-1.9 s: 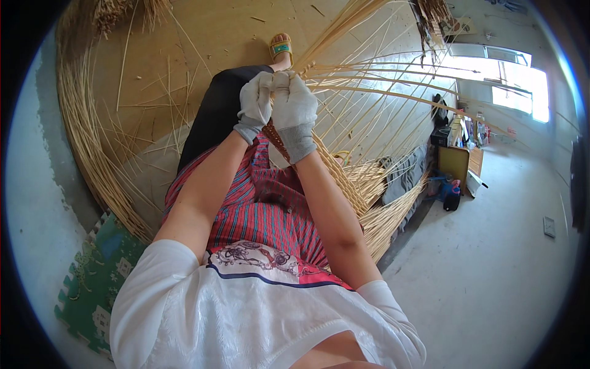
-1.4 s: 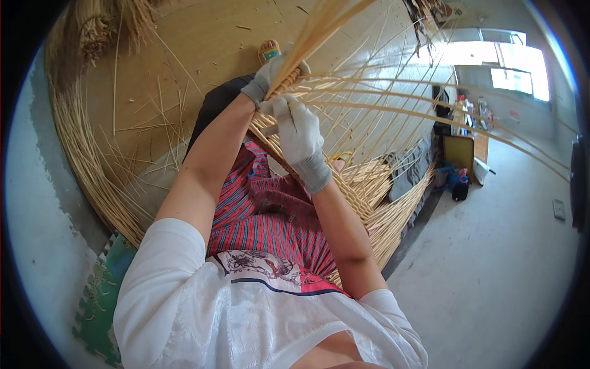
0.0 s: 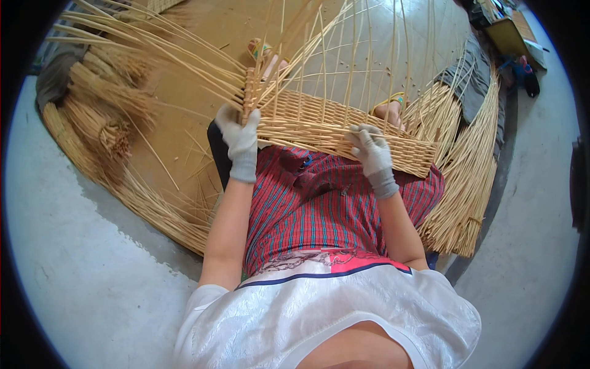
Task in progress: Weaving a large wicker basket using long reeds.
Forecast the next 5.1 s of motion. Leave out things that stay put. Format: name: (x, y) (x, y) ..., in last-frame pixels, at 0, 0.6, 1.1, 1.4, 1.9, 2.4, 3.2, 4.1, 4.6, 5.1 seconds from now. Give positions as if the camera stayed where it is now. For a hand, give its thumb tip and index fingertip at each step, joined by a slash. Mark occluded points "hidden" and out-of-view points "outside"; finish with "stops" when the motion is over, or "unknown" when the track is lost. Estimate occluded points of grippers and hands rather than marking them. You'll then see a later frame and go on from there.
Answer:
woven wicker basket: (330, 127) (337, 131) (338, 132) (343, 135) (346, 135) (343, 135) (334, 129) stops
left hand: (256, 114)/(235, 104) (294, 153)/(299, 113) (304, 160)/(312, 113) (328, 162)/(339, 114) (366, 169)/(380, 123) (392, 173)/(405, 134) (250, 142)/(239, 112) (250, 146)/(240, 118) (283, 110)/(277, 112) (290, 111)/(276, 111)
right hand: (365, 129)/(362, 124) (356, 100)/(363, 83) (365, 112)/(365, 105) (354, 88)/(355, 72) (399, 101)/(397, 89) (435, 124)/(439, 110) (269, 73)/(289, 62) (334, 104)/(324, 105) (305, 79)/(307, 71) (341, 104)/(337, 100)

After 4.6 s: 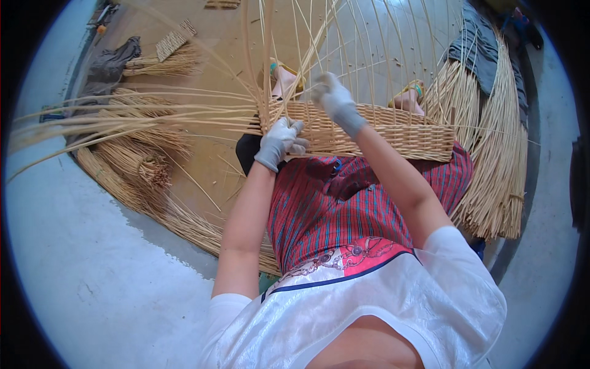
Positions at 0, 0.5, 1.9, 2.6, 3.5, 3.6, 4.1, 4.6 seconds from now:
woven wicker basket: (355, 129) (353, 131) (358, 134) (364, 134) (383, 136) (373, 132) (365, 134) (377, 135)
left hand: (301, 121)/(297, 125) (307, 121)/(295, 123) (380, 119)/(371, 124) (399, 143)/(405, 115) (404, 111)/(413, 101) (420, 109)/(419, 106) (430, 119)/(429, 116) (433, 118)/(430, 116)
right hand: (315, 88)/(315, 80) (351, 104)/(348, 101) (400, 77)/(403, 63) (429, 103)/(429, 72) (459, 116)/(461, 106) (463, 117)/(464, 109) (474, 109)/(470, 103) (445, 106)/(444, 102)

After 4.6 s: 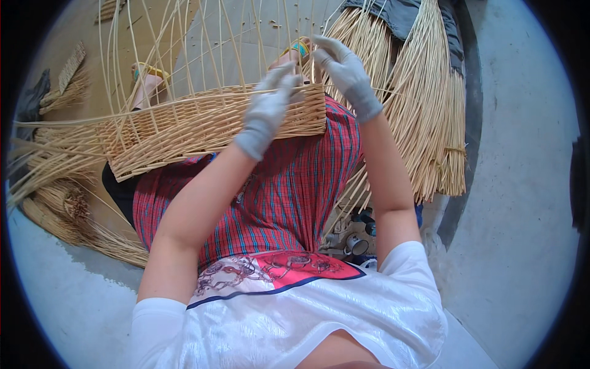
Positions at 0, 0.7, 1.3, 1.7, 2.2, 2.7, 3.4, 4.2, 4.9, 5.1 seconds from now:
woven wicker basket: (214, 125) (214, 124) (199, 128) (170, 138) (155, 151) (152, 154) (180, 129) (201, 121) (199, 121) (208, 119)
left hand: (288, 82)/(290, 79) (295, 33)/(286, 33) (119, 157)/(112, 156) (120, 146)/(124, 140) (110, 140)/(117, 129) (108, 131)/(122, 120) (95, 120)/(106, 101) (145, 136)/(134, 127) (156, 124)/(156, 118) (170, 118)/(171, 124)
right hand: (304, 62)/(308, 56) (306, 80)/(322, 76) (190, 110)/(185, 91) (80, 146)/(81, 134) (86, 133)/(90, 123) (73, 165)/(82, 155) (179, 114)/(179, 115) (143, 73)/(165, 42) (224, 118)/(226, 113) (179, 75)/(182, 54)

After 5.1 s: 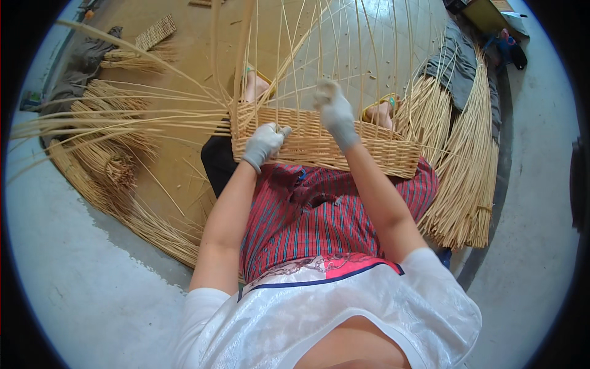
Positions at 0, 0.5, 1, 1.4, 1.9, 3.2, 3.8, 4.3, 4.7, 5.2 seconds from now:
left hand: (288, 126)/(281, 132) (293, 118)/(277, 110) (325, 128)/(318, 134) (330, 125)/(312, 111) (360, 134)/(350, 137) (394, 138)/(380, 139) (402, 128)/(393, 136) (260, 156)/(248, 134) (240, 145)/(219, 130) (222, 132)/(213, 121)
right hand: (317, 93)/(324, 77) (366, 123)/(364, 116) (334, 84)/(332, 62) (387, 133)/(390, 124) (373, 98)/(381, 82) (400, 99)/(413, 86) (432, 142)/(433, 132) (375, 131)/(387, 117) (233, 123)/(238, 105) (184, 144)/(165, 122)

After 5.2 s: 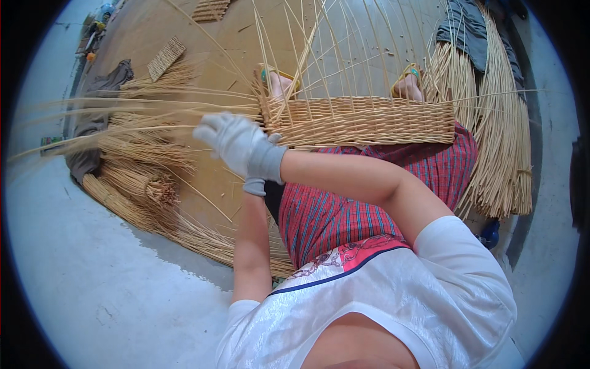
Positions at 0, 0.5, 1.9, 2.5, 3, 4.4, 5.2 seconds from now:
left hand: (257, 133)/(246, 125) (270, 141)/(253, 129) (305, 118)/(305, 111) (343, 112)/(340, 120) (344, 113)/(333, 112) (386, 99)/(379, 87) (432, 107)/(428, 109)
right hand: (222, 151)/(198, 133) (237, 132)/(215, 120) (352, 77)/(355, 68) (380, 105)/(386, 101) (399, 93)/(398, 88) (439, 111)/(442, 108) (461, 92)/(464, 86)

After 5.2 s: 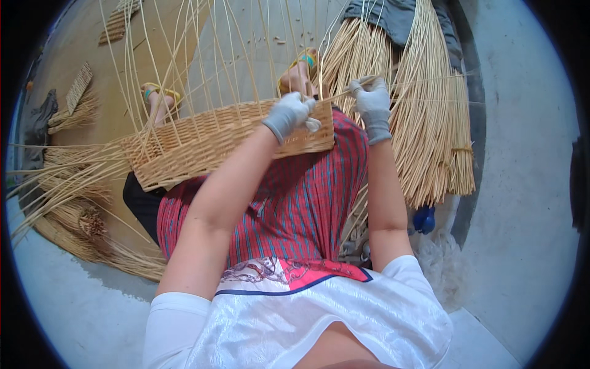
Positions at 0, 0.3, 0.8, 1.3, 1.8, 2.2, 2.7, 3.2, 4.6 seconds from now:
woven wicker basket: (230, 138) (228, 137) (209, 141) (177, 173) (185, 159) (197, 145) (210, 140) (205, 142) (215, 142)
left hand: (313, 100)/(311, 102) (317, 100)/(315, 102) (158, 161)/(140, 157) (140, 150)/(144, 144) (129, 111)/(143, 103) (112, 147)/(123, 126) (158, 147)/(152, 141) (152, 151)/(136, 149) (171, 148)/(182, 122)
right hand: (352, 75)/(357, 68) (333, 76)/(335, 68) (173, 148)/(162, 141) (91, 177)/(102, 163) (116, 174)/(124, 170) (199, 128)/(197, 129) (166, 110)/(161, 97) (209, 123)/(209, 122) (226, 102)/(225, 96)

